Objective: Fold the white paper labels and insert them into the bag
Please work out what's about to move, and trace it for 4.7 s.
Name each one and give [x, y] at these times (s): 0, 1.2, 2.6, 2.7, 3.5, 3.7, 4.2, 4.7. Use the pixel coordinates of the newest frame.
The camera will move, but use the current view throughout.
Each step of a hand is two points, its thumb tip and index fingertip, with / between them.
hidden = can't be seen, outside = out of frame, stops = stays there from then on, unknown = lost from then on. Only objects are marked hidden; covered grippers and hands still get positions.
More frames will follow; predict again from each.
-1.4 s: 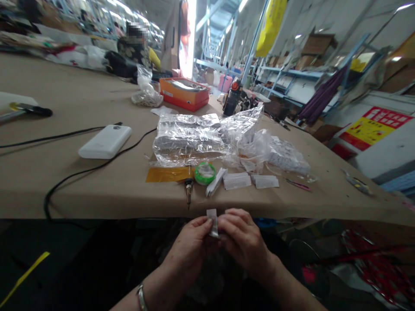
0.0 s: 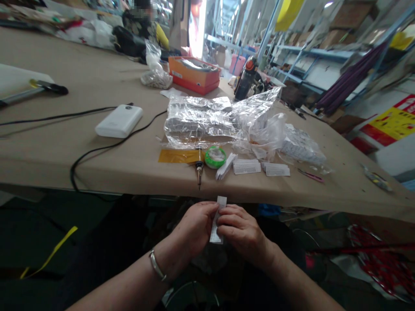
white paper label bunch: [218, 221] [217, 224] [210, 224] [210, 224] [213, 232] [210, 236] [211, 242] [206, 236]
left hand: [225, 208]/[224, 209] [224, 210]/[224, 210] [218, 208]/[216, 209] [217, 206]/[216, 210] [224, 216]/[227, 223] [223, 222]/[224, 231] [226, 228]/[226, 236] [220, 223]/[221, 229]
right hand: [223, 230]/[217, 234] [275, 189]/[270, 186] [216, 235]/[211, 235] [216, 235]/[211, 236] [218, 210]/[222, 215] [217, 213]/[220, 217] [219, 227]/[212, 221] [216, 224]/[213, 205]

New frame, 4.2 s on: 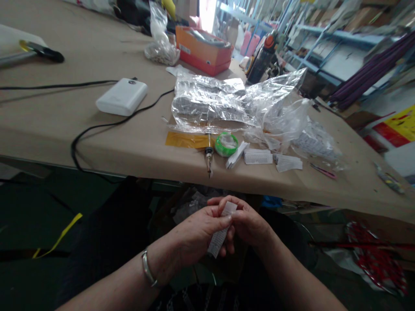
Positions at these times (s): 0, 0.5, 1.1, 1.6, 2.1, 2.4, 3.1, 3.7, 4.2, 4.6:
white paper label bunch: [221, 231] [215, 225] [212, 224] [209, 208] [207, 186] [208, 183] [208, 182] hidden hidden hidden
left hand: [238, 218]/[237, 226] [231, 213]/[231, 219] [227, 208]/[227, 216] [221, 202]/[222, 212] [207, 184]/[211, 188] [206, 182]/[211, 186] [206, 182]/[210, 188] [194, 194]/[198, 192] [207, 204]/[213, 208] [210, 212]/[216, 216]
right hand: [230, 217]/[222, 210] [226, 213]/[223, 194] [225, 207]/[224, 190] [215, 196]/[217, 200] [210, 183]/[211, 187] [211, 181]/[211, 185] [211, 185]/[212, 186] [231, 150]/[229, 144] [240, 169]/[235, 154] [234, 164]/[230, 165]

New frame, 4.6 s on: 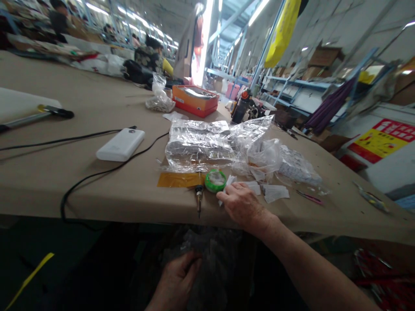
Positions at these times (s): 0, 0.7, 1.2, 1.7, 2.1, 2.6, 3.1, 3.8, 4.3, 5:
white paper label bunch: hidden [227, 196] [232, 199] [235, 223] [226, 247] [224, 254] [228, 257] [224, 260] [228, 261] [219, 263]
left hand: [203, 259]/[209, 262] [200, 263]/[207, 265] [210, 262]/[216, 265] [234, 225]/[238, 230] [234, 234]/[235, 234] [230, 238]/[232, 239] [235, 246]/[237, 241] [231, 241]/[232, 243] [232, 242]/[236, 246] [226, 245]/[227, 247]
right hand: [225, 201]/[221, 202] [237, 203]/[225, 196] [239, 215]/[232, 207] [240, 239]/[235, 240] [242, 215]/[244, 196] [256, 214]/[250, 210] [235, 272]/[226, 273] [265, 219]/[273, 198] [271, 232]/[268, 231] [226, 279]/[220, 282]

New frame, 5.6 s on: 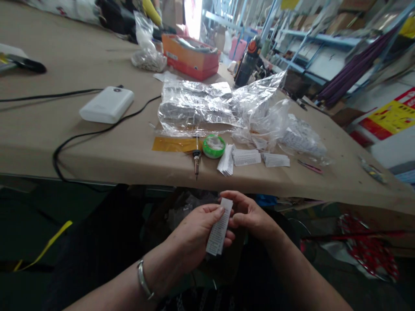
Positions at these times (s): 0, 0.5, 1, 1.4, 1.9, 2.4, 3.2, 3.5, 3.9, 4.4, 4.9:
white paper label bunch: [219, 227] [223, 241] [214, 232] [212, 231] [211, 233] [211, 239] [202, 209] [197, 201] [195, 188] [196, 186] [196, 183]
left hand: [227, 208]/[232, 213] [233, 222]/[238, 233] [226, 215]/[228, 225] [226, 216]/[227, 222] [225, 217]/[227, 222] [227, 221]/[226, 236] [211, 206]/[212, 217] [205, 201]/[208, 208] [193, 187]/[197, 189] [192, 183]/[197, 187] [192, 183]/[197, 187]
right hand: [230, 220]/[224, 198] [232, 230]/[223, 221] [226, 217]/[221, 200] [222, 216]/[217, 203] [218, 221]/[214, 201] [221, 226]/[210, 216] [206, 202]/[208, 204] [201, 196]/[203, 201] [198, 186]/[198, 189] [199, 182]/[199, 185] [198, 183]/[198, 183]

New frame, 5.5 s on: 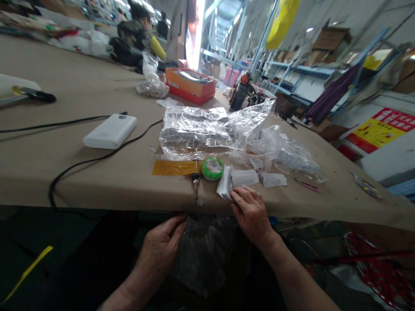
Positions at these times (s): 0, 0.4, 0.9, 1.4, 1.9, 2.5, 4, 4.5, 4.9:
white paper label bunch: [228, 185] [231, 207] [222, 228] [227, 228] [223, 234] [226, 238] [223, 260] [227, 272] [219, 261]
left hand: [189, 224]/[191, 219] [227, 214]/[230, 219] [228, 221]/[229, 221] [234, 220]/[235, 220] [231, 223]/[231, 223] [232, 227]/[233, 228] [237, 242]/[239, 252] [241, 252]/[243, 268] [232, 245]/[235, 256]
right hand: [234, 202]/[228, 192] [239, 221]/[230, 218] [242, 203]/[240, 189] [237, 238]/[230, 236] [256, 207]/[262, 188] [265, 220]/[260, 217] [228, 236]/[228, 235] [236, 257]/[225, 249] [229, 247]/[224, 223]

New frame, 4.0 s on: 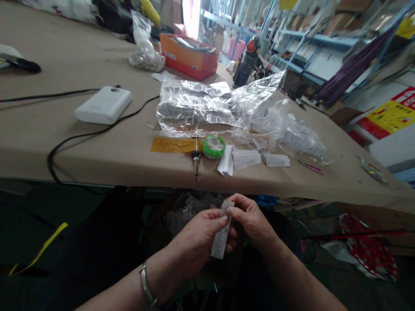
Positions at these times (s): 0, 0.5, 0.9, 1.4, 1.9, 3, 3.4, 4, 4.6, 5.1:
white paper label bunch: [222, 231] [225, 241] [218, 232] [216, 234] [212, 230] [194, 188] [195, 186] hidden hidden hidden
white paper label: hidden hidden hidden hidden hidden hidden hidden hidden [232, 169] [220, 207]
left hand: [235, 215]/[237, 224] [239, 224]/[241, 238] [230, 218]/[233, 227] [230, 219]/[232, 226] [224, 214]/[227, 221] [192, 186]/[197, 189] [193, 184]/[196, 187] [190, 194]/[193, 190] [213, 200]/[215, 205] [228, 192]/[229, 194]
right hand: [227, 210]/[227, 209] [234, 228]/[224, 222] [227, 219]/[224, 199] [225, 218]/[219, 204] [222, 208]/[223, 210] [199, 186]/[199, 189] [199, 184]/[199, 188] [218, 192]/[217, 194] [240, 182]/[232, 179] [239, 194]/[236, 179]

